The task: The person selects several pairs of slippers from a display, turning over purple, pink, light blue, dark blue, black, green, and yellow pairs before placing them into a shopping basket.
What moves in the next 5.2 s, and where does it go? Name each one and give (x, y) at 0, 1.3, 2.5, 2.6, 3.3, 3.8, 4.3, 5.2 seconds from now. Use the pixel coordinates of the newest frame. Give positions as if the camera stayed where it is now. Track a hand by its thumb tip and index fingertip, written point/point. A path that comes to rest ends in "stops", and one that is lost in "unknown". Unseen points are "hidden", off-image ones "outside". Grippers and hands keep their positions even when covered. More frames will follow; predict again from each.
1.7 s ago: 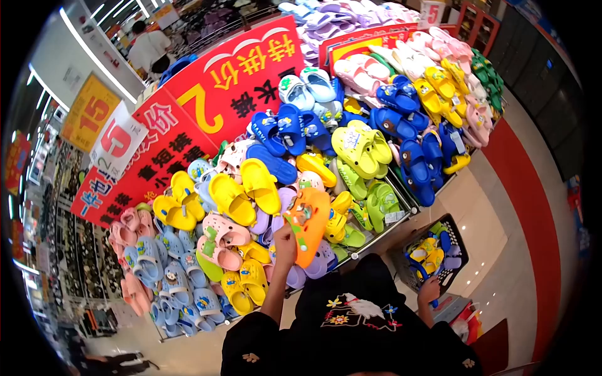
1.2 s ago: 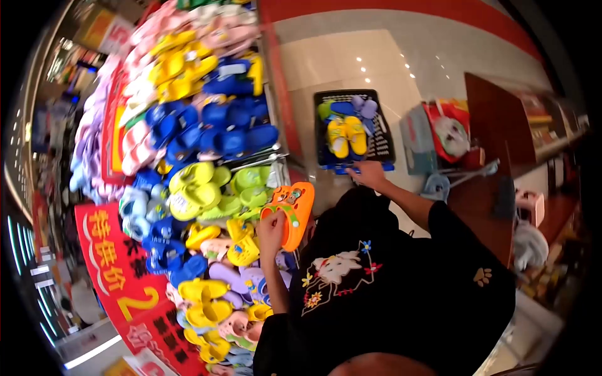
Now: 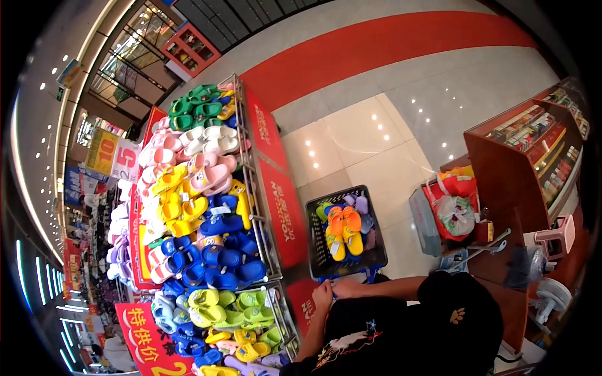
black shopping basket with blue handle: (345, 232) (318, 216) (301, 157) (299, 153) (293, 145) (298, 161) (308, 193) (310, 224)
left hand: (329, 281)/(332, 283) (313, 251)/(317, 251) (323, 247)/(327, 246) (322, 243)/(327, 243) (320, 281)/(323, 282) (315, 281)/(318, 281) (352, 328)/(358, 326) (346, 329)/(350, 327)
right hand: (337, 297)/(337, 291) (324, 263)/(323, 252) (317, 187)/(319, 181) (315, 179)/(316, 173) (305, 143)/(307, 139) (308, 154)/(309, 145) (314, 187)/(315, 175) (295, 222)/(300, 223)

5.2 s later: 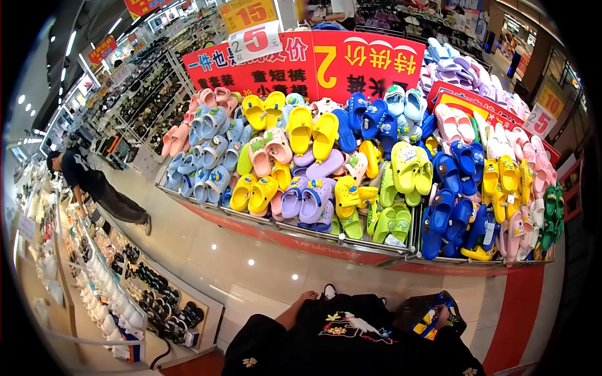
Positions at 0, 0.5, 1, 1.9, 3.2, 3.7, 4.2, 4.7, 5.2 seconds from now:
pair of purple slippers: (305, 198) (305, 198) (305, 198) (305, 198) (305, 198) (305, 198) (305, 198) (307, 199) (307, 178)
left hand: (318, 293)/(317, 295) (309, 306)/(310, 303) unknown

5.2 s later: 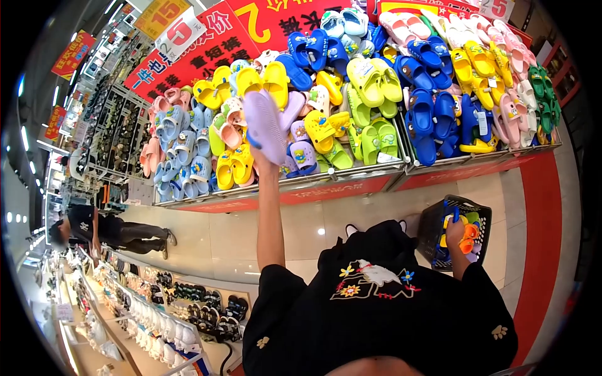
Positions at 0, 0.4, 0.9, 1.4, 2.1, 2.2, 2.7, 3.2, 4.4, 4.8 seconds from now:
black shopping basket with blue handle: (455, 233) (455, 234) (456, 234) (476, 228) (491, 232) (492, 232) (508, 219) (521, 207) (535, 197) (539, 200)
pair of purple slippers: (265, 127) (285, 128) (297, 125) (411, 130) (530, 206) stops
left hand: (260, 135)/(259, 128) (279, 143)/(289, 129) (291, 142)/(305, 125) (426, 148)/(426, 136) (465, 220)/(463, 215) (448, 213)/(445, 209) (381, 246)/(378, 247) (439, 211)/(437, 212) (449, 189)/(448, 190) (455, 201)/(449, 203)
right hand: (451, 218)/(455, 220) (452, 218)/(456, 221) (451, 218)/(455, 222) (449, 233)/(454, 231) (453, 239)/(456, 237) (456, 238)/(458, 236) (481, 223)/(482, 222) (503, 207)/(504, 208) (533, 196)/(534, 200) (537, 201)/(538, 203)

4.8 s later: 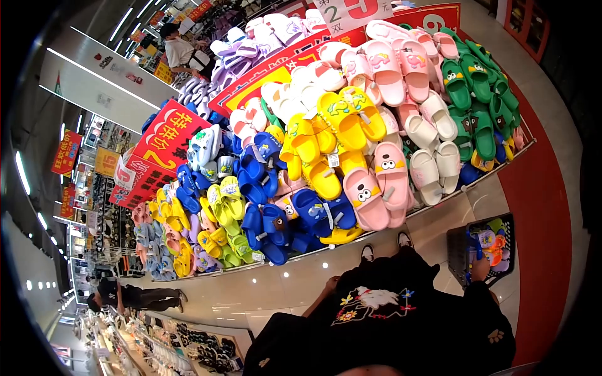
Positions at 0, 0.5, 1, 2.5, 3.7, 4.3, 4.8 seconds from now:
black shopping basket with blue handle: (482, 251) (497, 240) (505, 233) stops
left hand: (343, 278)/(341, 278) (371, 263)/(371, 262) (368, 273)/(365, 273) (378, 260)/(375, 261) (381, 256)/(378, 257) stops
right hand: (476, 255)/(482, 254) (489, 253)/(493, 252) (495, 253)/(497, 253) stops

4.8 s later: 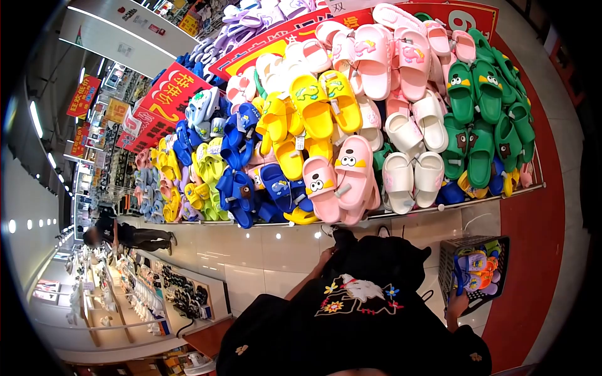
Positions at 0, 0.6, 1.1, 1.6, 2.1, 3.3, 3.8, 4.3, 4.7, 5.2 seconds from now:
black shopping basket with blue handle: (473, 271) (473, 269) (477, 268) (478, 267) (479, 267) (476, 269) (476, 268) (476, 268) (487, 278) (487, 278)
right hand: (457, 290)/(460, 291) (456, 289)/(460, 291) (457, 289)/(461, 291) (456, 290)/(460, 291) (457, 290)/(460, 292) (456, 290)/(461, 290) (456, 290)/(461, 290) (459, 285)/(469, 279) (444, 143)/(449, 135) (383, 77)/(403, 67)

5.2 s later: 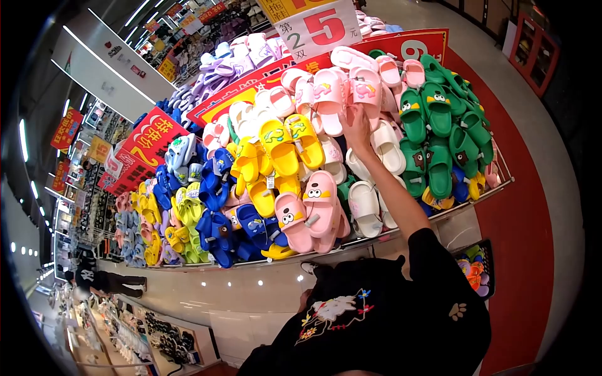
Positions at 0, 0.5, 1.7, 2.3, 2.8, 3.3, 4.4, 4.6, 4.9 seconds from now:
pair of pink unicorn slippers: (346, 98) (347, 99) (286, 77) (224, 178) (238, 164) (261, 154) (224, 152) stops
left hand: (317, 290)/(314, 289) (317, 289)/(314, 287) (278, 220)/(286, 213) (229, 222)/(224, 203) (241, 215)/(233, 196) (268, 213)/(263, 193) (186, 200)/(201, 181) (184, 192)/(194, 176) (186, 190)/(187, 173)
right hand: (339, 115)/(356, 103) (338, 120)/(346, 111) (294, 94)/(299, 94) (255, 169)/(251, 166) (279, 187)/(276, 162) (303, 178)/(297, 159) (223, 180)/(231, 155) (224, 183)/(231, 154) (211, 186)/(228, 156)

